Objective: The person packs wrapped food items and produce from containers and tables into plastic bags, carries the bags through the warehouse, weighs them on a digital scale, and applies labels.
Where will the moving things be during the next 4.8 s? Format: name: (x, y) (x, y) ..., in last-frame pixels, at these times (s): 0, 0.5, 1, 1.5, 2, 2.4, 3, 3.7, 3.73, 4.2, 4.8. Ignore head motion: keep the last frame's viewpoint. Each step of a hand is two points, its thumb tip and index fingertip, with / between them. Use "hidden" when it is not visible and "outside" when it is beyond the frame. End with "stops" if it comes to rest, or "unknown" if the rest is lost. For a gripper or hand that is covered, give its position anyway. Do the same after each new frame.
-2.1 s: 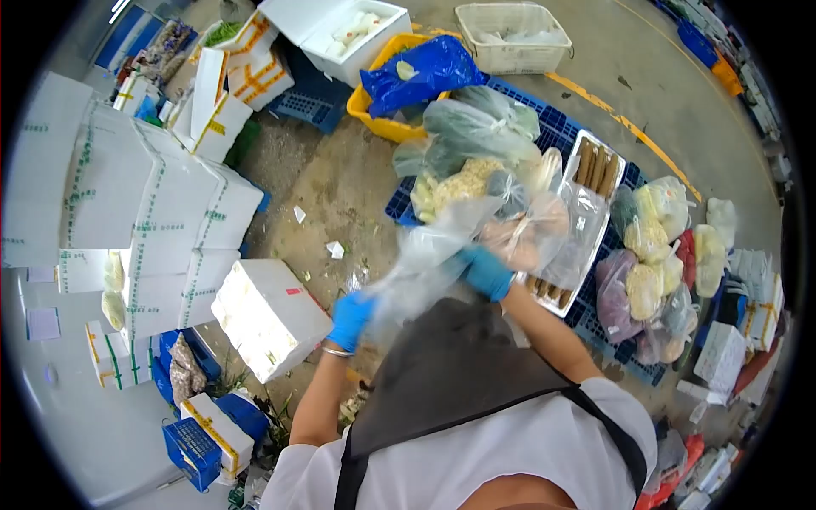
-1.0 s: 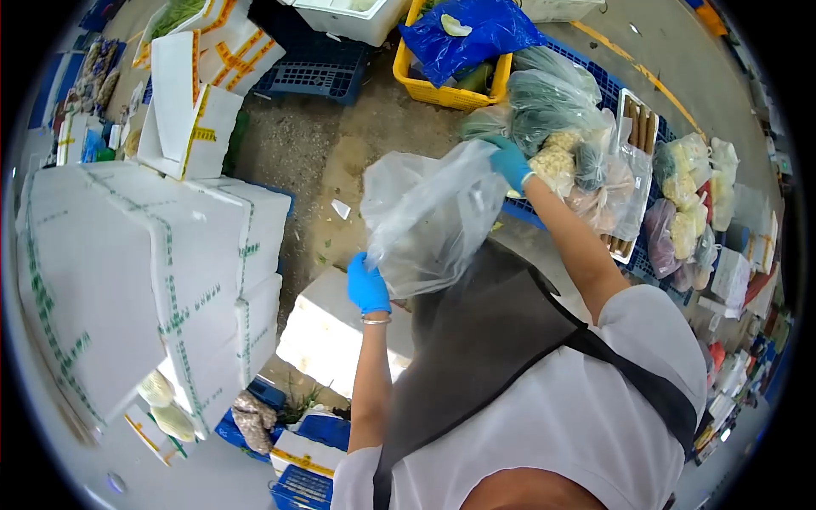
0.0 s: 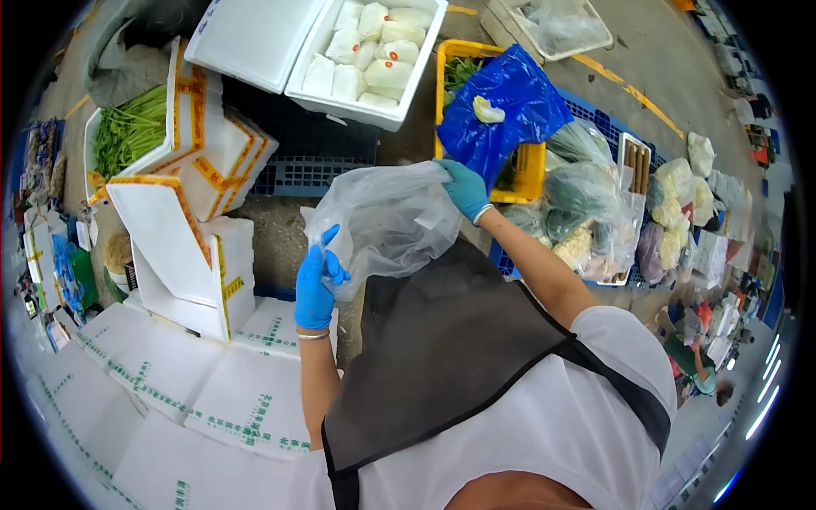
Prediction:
translucent plastic bag: (385, 219) (354, 118) (346, 107) (329, 94) (313, 85) (309, 75) (314, 79) (313, 80) (314, 79) (303, 82) (301, 78)
white wrapped cabbage: (343, 46) (343, 46) (343, 46) (358, 47) (329, 128) hidden hidden hidden hidden hidden hidden
white wrapped cabbage: (348, 83) (348, 83) (348, 83) (348, 83) (348, 83) (348, 83) (349, 78) (327, 116) (320, 122) hidden hidden
white wrapped cabbage: (319, 76) (319, 76) (319, 76) (319, 76) (319, 76) (319, 76) (319, 76) (319, 76) (319, 76) (319, 76) (345, 90)
left hand: (315, 248)/(334, 234) (325, 118)/(339, 121) (345, 103)/(355, 108) (309, 86)/(322, 91) (318, 80)/(337, 92) (280, 70)/(303, 75) (277, 73)/(300, 80) (291, 91)/(313, 89) (289, 92)/(310, 89) (271, 87)/(279, 84) (272, 86)/(285, 78)
right hand: (443, 180)/(437, 162) (378, 107)/(385, 93) (347, 47)/(369, 51) (366, 41)/(354, 44) (336, 115)/(337, 121) (319, 114)/(322, 116) (342, 70)/(359, 68) (320, 113)/(333, 101) (315, 118)/(324, 112) (323, 65)/(332, 70) (353, 73)/(342, 82)

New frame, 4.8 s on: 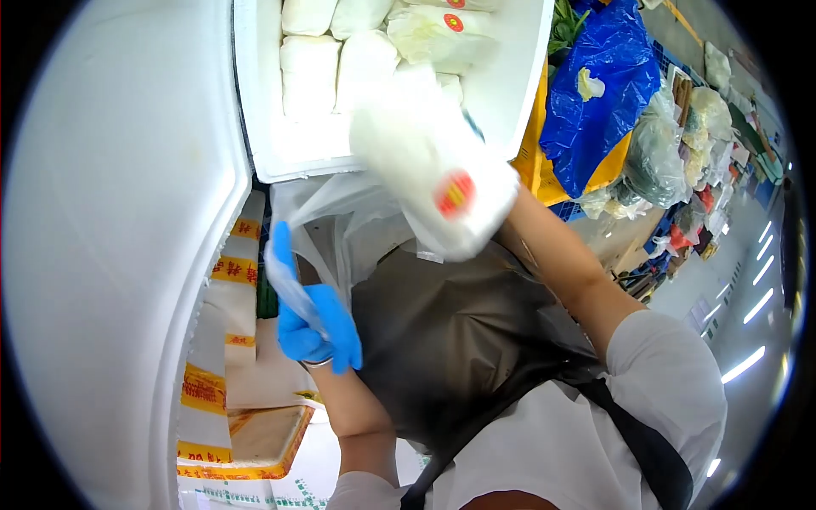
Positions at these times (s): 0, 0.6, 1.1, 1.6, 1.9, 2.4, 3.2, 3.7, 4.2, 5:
translucent plastic bag: (344, 223) (375, 204) (375, 206) (377, 209) (361, 203) (369, 218) (461, 278) (406, 227) (386, 232) (397, 226)
white wrapped cabbage: (441, 38) (441, 38) (415, 29) (418, 278) hidden hidden hidden hidden hidden hidden
white wrapped cabbage: (451, 4) (451, 4) (451, 4) (451, 4) (451, 4) outside (401, 257) hidden hidden hidden
white wrapped cabbage: (366, 66) (366, 66) (366, 66) (366, 66) (366, 66) (366, 66) (366, 66) (366, 66) (386, 79) (395, 231)
left hand: (320, 343)/(282, 228) (370, 344)/(347, 236) (338, 334)/(305, 210) (388, 387)/(394, 278) (350, 365)/(346, 252) (346, 345)/(345, 239) (465, 387)/(438, 352) (374, 333)/(371, 303) (352, 353)/(353, 312) (379, 334)/(358, 301)
right hand: (450, 118)/(409, 129) (393, 239)/(385, 216) (429, 53)/(431, 3) (407, 242)/(392, 246) (401, 268)/(386, 255) (456, 14)/outside (394, 237)/(385, 237) (368, 55)/(383, 55) (414, 68)/(405, 57) (416, 250)/(403, 250)

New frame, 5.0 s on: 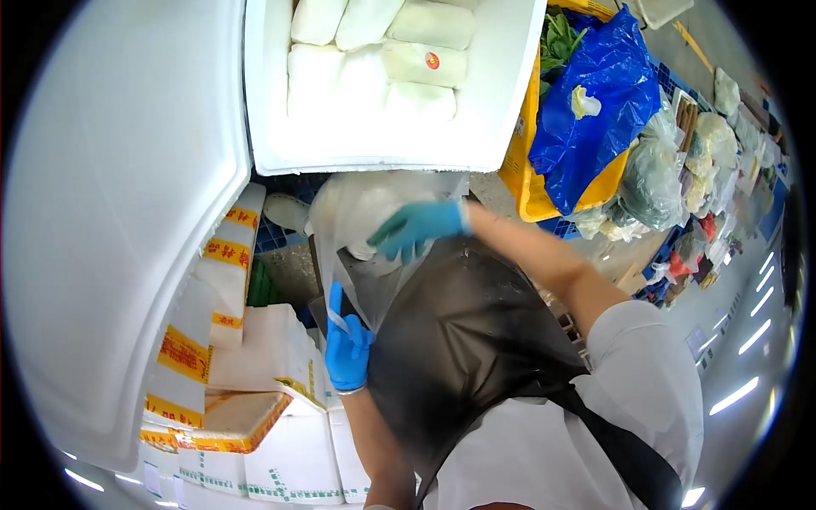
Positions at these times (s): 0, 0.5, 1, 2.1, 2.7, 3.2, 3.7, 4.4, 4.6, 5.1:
translucent plastic bag: (376, 223) (373, 222) (379, 229) (379, 227) (375, 229) (374, 230) (399, 249) (386, 222) (387, 225) (392, 215)
white wrapped cabbage: (421, 102) (429, 95) (492, 144) hidden hidden hidden hidden hidden hidden hidden
white wrapped cabbage: (425, 64) (425, 64) (425, 64) (411, 77) (423, 245) (382, 216) hidden hidden hidden hidden
white wrapped cabbage: (431, 24) (431, 24) (431, 24) (431, 24) (431, 24) (431, 24) (431, 24) (405, 44) (410, 48) (415, 265)
left hand: (350, 320)/(335, 290) (342, 323)/(336, 293) (343, 322)/(335, 283) (339, 322)/(338, 293) (342, 322)/(337, 290) (320, 324)/(314, 289) (298, 338)/(307, 309) (313, 333)/(322, 294) stops
right hand: (388, 245)/(379, 245) (384, 108)/(374, 94) (517, 150)/(509, 117) (407, 84)/(413, 67) (424, 237)/(415, 238) (441, 181)/(450, 180) (518, 234)/(508, 247) (433, 35)/outside (437, 59)/(429, 19) (418, 250)/(411, 257)

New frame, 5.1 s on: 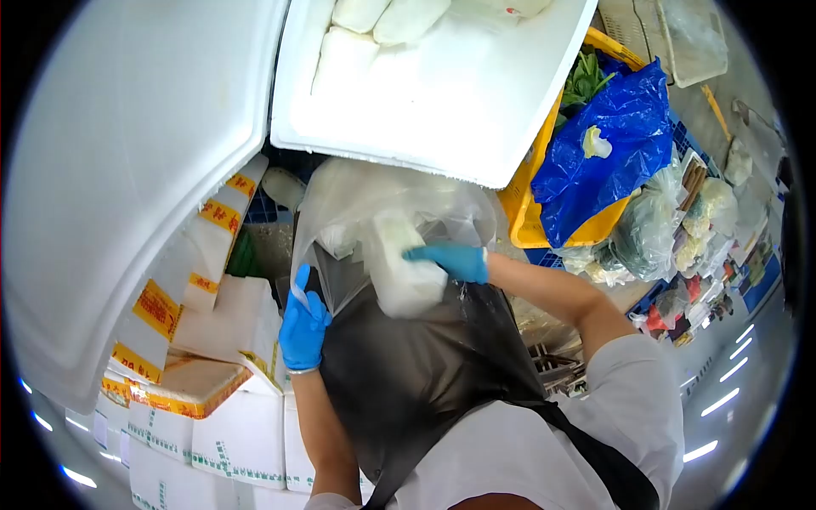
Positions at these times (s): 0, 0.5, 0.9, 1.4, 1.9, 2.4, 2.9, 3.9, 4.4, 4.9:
translucent plastic bag: (389, 210) (377, 209) (371, 208) (378, 211) (367, 206) (351, 216) (363, 221) (393, 235) (429, 265) (454, 393)
white wrapped cabbage: (411, 18) (411, 18) (416, 59) hidden hidden hidden hidden hidden hidden hidden
white wrapped cabbage: (516, 6) (516, 6) (516, 6) (516, 6) outside (419, 252) (376, 248) (396, 262) (426, 296) (451, 404)
left hand: (291, 305)/(305, 272) (295, 303)/(308, 268) (291, 297)/(306, 267) (305, 293)/(307, 264) (292, 292)/(305, 262) (295, 293)/(305, 260) (291, 296)/(301, 266) (370, 290)/(369, 282) (382, 323)/(383, 319) (384, 410)/(386, 414)
right hand: (408, 249)/(399, 255) (401, 13)/(437, 10) (432, 72)/(424, 56) (391, 235)/(358, 204) outside (437, 226)/(423, 215) (410, 266)/(408, 266) (470, 263)/(466, 262) (489, 286)/(485, 280) (487, 402)/(484, 396)

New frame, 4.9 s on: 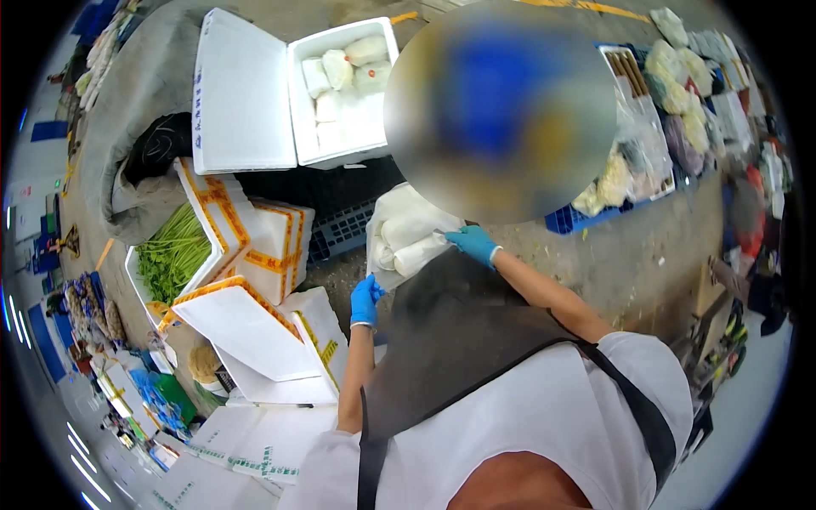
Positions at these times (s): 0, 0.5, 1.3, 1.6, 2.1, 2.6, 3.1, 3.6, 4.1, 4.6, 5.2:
translucent plastic bag: (411, 232) (505, 271) (652, 323) (670, 355) (668, 394) (677, 410) (677, 406) (675, 401) (674, 398) stops
white wrapped cabbage: (422, 254) (520, 302) (687, 347) (708, 373) (694, 415) (698, 431) (695, 421) (692, 417) (691, 412) (689, 411) hidden
left hand: (371, 277)/(374, 284) (473, 268)/(467, 282) (698, 310)/(690, 317) (730, 348)/(722, 353) (712, 399)/(708, 400) (714, 420)/(710, 419) (708, 413)/(706, 412) (701, 413)/(699, 413) (699, 409)/(698, 406) (698, 409)/(701, 407) (686, 436)/(685, 437)
right hand: (447, 236)/(456, 244) (559, 326)/(547, 335) (685, 383)/(679, 391) (684, 426)/(687, 422) (667, 452)/(670, 447) (676, 461)/(678, 456) (679, 443)/(680, 438) (679, 439)/(679, 434) (680, 433)/(680, 430) (661, 433)/(661, 428) (667, 409)/(664, 406)

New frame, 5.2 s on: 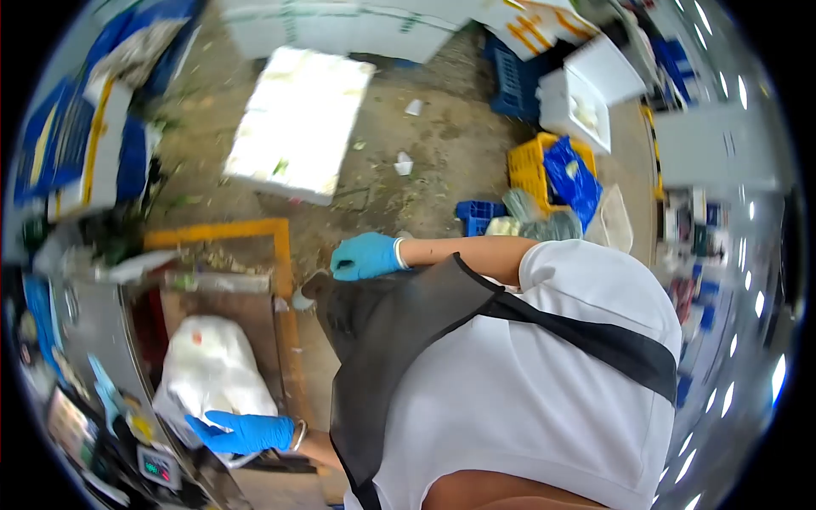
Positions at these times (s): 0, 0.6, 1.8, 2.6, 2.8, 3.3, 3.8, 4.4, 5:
white wrapped cabbage: hidden (587, 119) (587, 119) (575, 122) (554, 112) (554, 112) (554, 112) hidden hidden
white wrapped cabbage: hidden (587, 108) (587, 108) (587, 108) (587, 108) (591, 111) (606, 90) (606, 90) (564, 162)
left hand: (202, 412)/(188, 416) (499, 84)/(493, 69) (579, 75)/(576, 74) (574, 78)/(569, 80) (570, 75)/(566, 78) (573, 77)/(568, 78) (600, 76)/(594, 77) (612, 83)/(603, 91) (580, 155)/(564, 170)
right hand: (340, 276)/(341, 271) (555, 162)/(546, 165) (593, 126)/(590, 126) (584, 113)/(584, 122) (587, 104)/(590, 118) (588, 110)/(590, 112) (609, 88)/(604, 96) (612, 93)/(605, 97) (561, 134)/(540, 158)

